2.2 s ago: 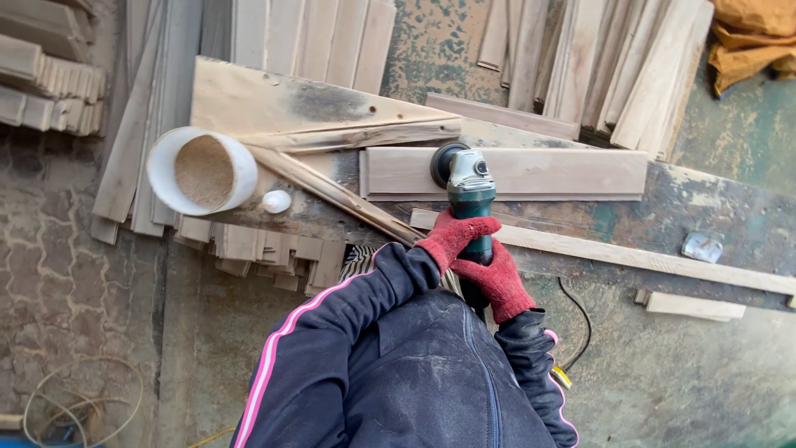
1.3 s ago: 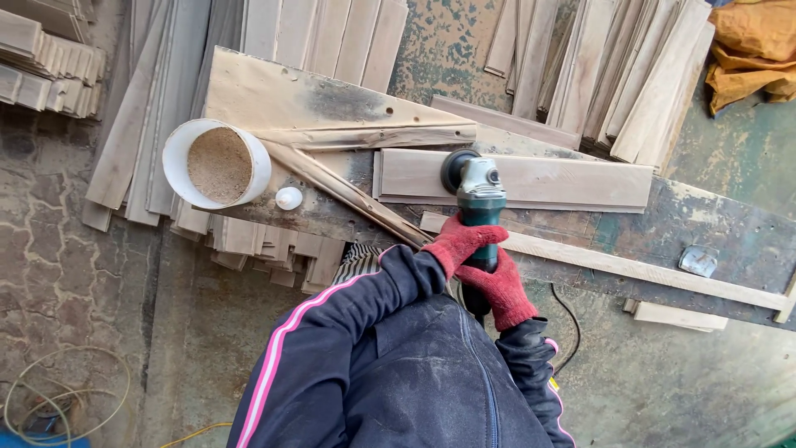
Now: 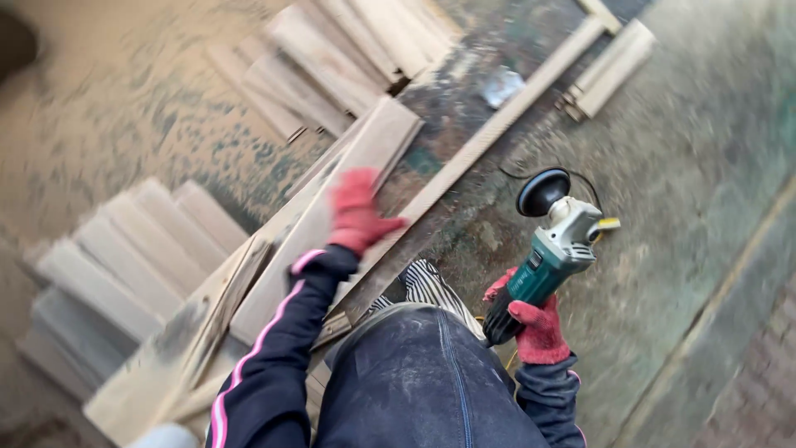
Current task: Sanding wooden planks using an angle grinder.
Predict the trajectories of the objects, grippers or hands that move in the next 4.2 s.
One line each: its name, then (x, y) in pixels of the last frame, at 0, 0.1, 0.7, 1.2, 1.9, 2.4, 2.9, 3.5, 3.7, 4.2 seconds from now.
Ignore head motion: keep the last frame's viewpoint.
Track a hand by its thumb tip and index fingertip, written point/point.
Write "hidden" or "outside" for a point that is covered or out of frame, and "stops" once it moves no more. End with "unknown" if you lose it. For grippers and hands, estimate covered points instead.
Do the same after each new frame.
teal angle grinder: (549, 261) (572, 273) (601, 311) (545, 270) (499, 260) (523, 258) (568, 274) (557, 270) (547, 264) (532, 250)
pale wide wooden plank: (330, 221) (337, 196) (319, 155) (260, 254) (336, 276) (312, 286) (308, 265) (311, 287) (313, 289) (303, 287)
left hand: (415, 220)/(378, 173) (378, 207)/(330, 152) (316, 142)/(303, 141) (253, 266)/(239, 263) (340, 293)/(334, 287) (322, 288)/(330, 301) (374, 223)/(342, 200) (428, 199)/(405, 177) (437, 190)/(422, 180) (340, 250)/(307, 232)
right hand: (513, 308)/(512, 270) (517, 304)/(529, 281) (550, 336)/(556, 305) (520, 315)/(511, 280) (495, 311)/(475, 280) (516, 307)/(498, 278) (552, 316)/(537, 286) (546, 315)/(532, 285) (540, 311)/(523, 282) (530, 299)/(509, 270)

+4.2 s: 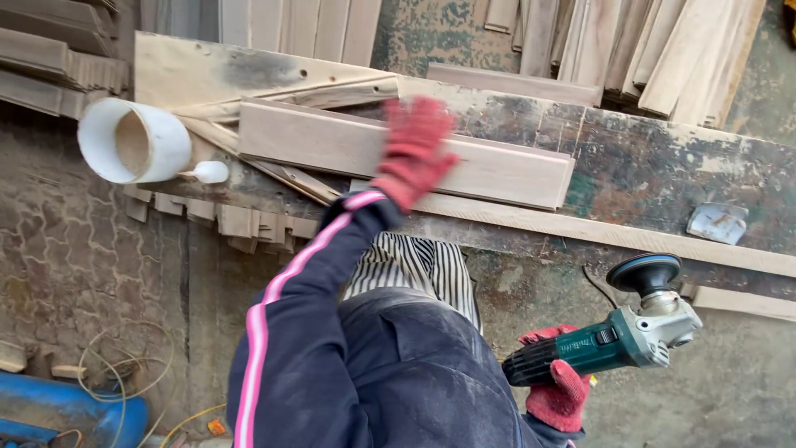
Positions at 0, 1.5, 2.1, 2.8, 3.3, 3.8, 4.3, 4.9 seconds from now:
teal angle grinder: (607, 342) (425, 223) (408, 217) (393, 211) (358, 201) (330, 199) (370, 204) (340, 192)
pale wide wooden plank: (405, 154) (423, 179) stops
left hand: (464, 162)/(459, 118) (449, 255)/(447, 235) (420, 236)/(425, 224) (411, 222)/(421, 217) (382, 210)/(391, 205) (353, 199)/(365, 200) (384, 214)/(392, 211) (361, 195)/(371, 196)
right hand: (556, 369)/(564, 331) (399, 298)/(419, 272) (381, 280)/(405, 268) (365, 280)/(391, 265) (336, 273)/(360, 256) (315, 270)/(340, 251) (352, 272)/(379, 256) (326, 264)/(350, 247)

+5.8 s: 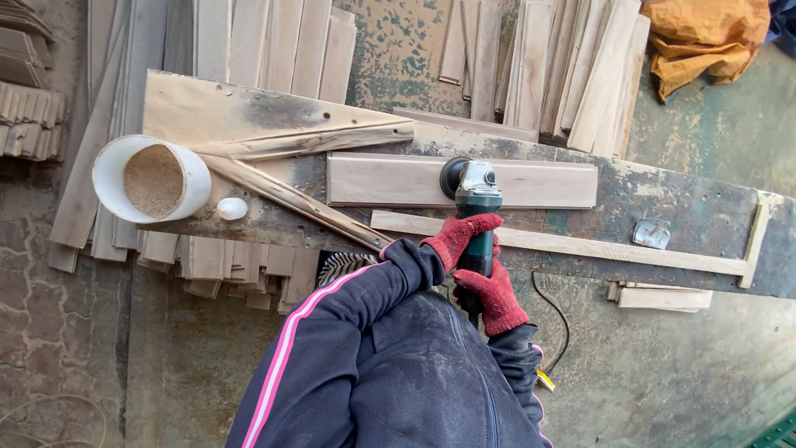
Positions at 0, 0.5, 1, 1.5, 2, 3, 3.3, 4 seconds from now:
teal angle grinder: (478, 210) (399, 208) (425, 212) (379, 225) (385, 227) (390, 230) (434, 233) (395, 228)
left hand: (496, 221)/(487, 222) (423, 213)/(418, 214) (445, 220)/(439, 217) (407, 220)/(405, 219) (413, 226)/(411, 222) (416, 230)/(414, 226) (459, 244)/(453, 236) (424, 230)/(421, 228)
right hand: (453, 274)/(468, 268) (396, 281)/(412, 262) (410, 288)/(428, 268) (385, 297)/(399, 267) (387, 298)/(402, 266) (387, 303)/(404, 274) (422, 309)/(439, 288) (395, 300)/(411, 273)

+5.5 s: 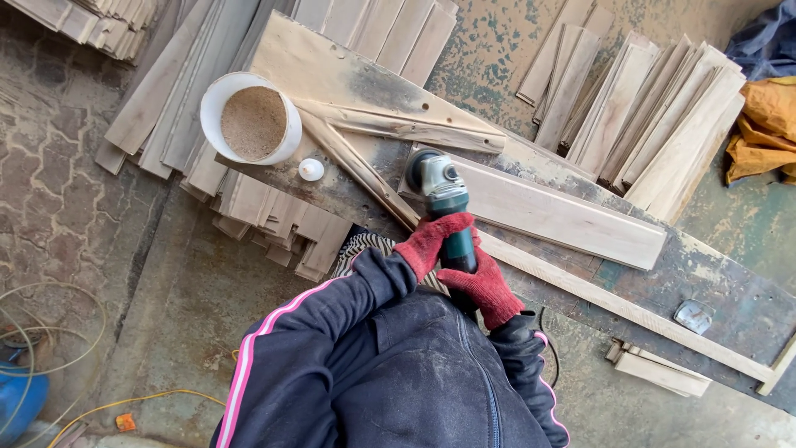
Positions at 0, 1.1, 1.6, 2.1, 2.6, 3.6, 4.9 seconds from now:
teal angle grinder: (449, 208) (450, 201) (466, 206) (507, 215) (442, 200) (455, 206) (458, 207)
left hand: (477, 219)/(469, 215) (482, 209)/(468, 207) (495, 217)/(485, 214) (527, 232)/(514, 229) (475, 207)/(460, 205) (486, 219)/(472, 213) (486, 218)/(474, 214)
right hand: (431, 278)/(449, 261) (430, 269)/(449, 257) (444, 275)/(461, 262) (470, 279)/(484, 274) (422, 269)/(441, 257) (437, 278)/(454, 265) (436, 277)/(455, 265)

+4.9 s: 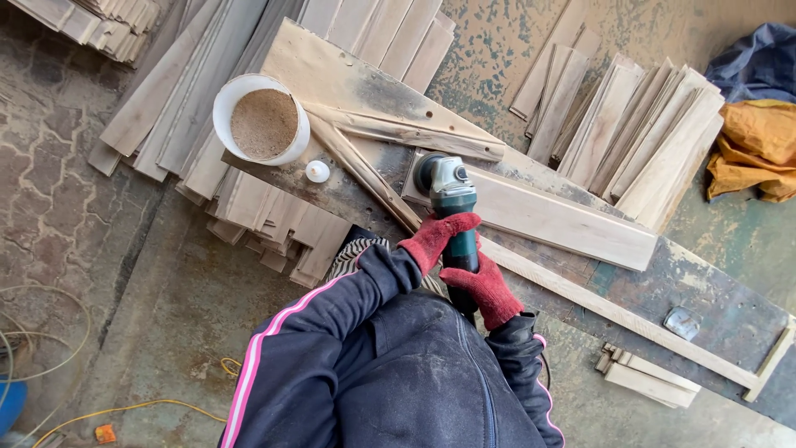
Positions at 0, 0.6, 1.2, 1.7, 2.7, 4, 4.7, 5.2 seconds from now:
teal angle grinder: (455, 208) (446, 211) (484, 221) (445, 216) (519, 224) (505, 245) (488, 232) (515, 229)
pale wide wooden plank: (530, 210) (530, 210) (530, 210) (530, 210) (530, 210) (522, 175) (512, 211) (514, 204)
left hand: (482, 218)/(470, 216) (478, 220)/(465, 216) (502, 235)/(490, 231) (480, 230)/(466, 220) (535, 241)/(526, 234) (519, 260)/(514, 234) (513, 245)/(507, 230) (535, 250)/(520, 238)
right hand: (434, 274)/(452, 264) (429, 279)/(446, 265) (455, 283)/(470, 275) (429, 283)/(446, 268) (489, 272)/(496, 264) (628, 192)/(654, 198) (601, 249)/(622, 260) (478, 273)/(499, 264)

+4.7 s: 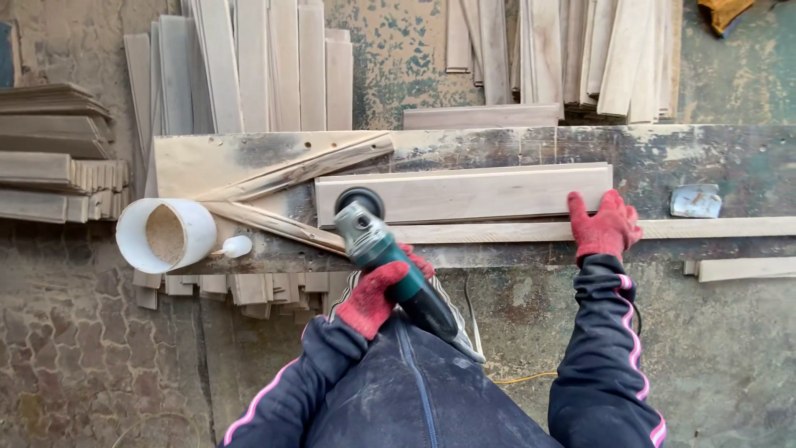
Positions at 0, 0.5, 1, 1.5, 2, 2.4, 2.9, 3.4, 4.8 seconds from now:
teal angle grinder: (383, 259) (440, 229) (435, 229) (443, 229) (417, 224) (457, 220) (402, 227) (461, 215) (466, 218)
pale wide wooden plank: (464, 195) (431, 202) stops
left hand: (409, 263)/(410, 244) (459, 245)/(453, 233) (454, 243)/(447, 235) (459, 242)/(451, 236) (441, 234)/(433, 229) (472, 234)/(465, 227) (426, 233)/(419, 230) (476, 228)/(470, 223) (483, 233)/(475, 226)
right hand: (567, 195)/(608, 193) (418, 290)/(445, 268) (410, 287)/(436, 271) (413, 287)/(439, 274) (395, 285)/(421, 268) (426, 276)/(450, 266) (384, 289)/(408, 267) (432, 273)/(456, 264) (433, 278)/(457, 266)

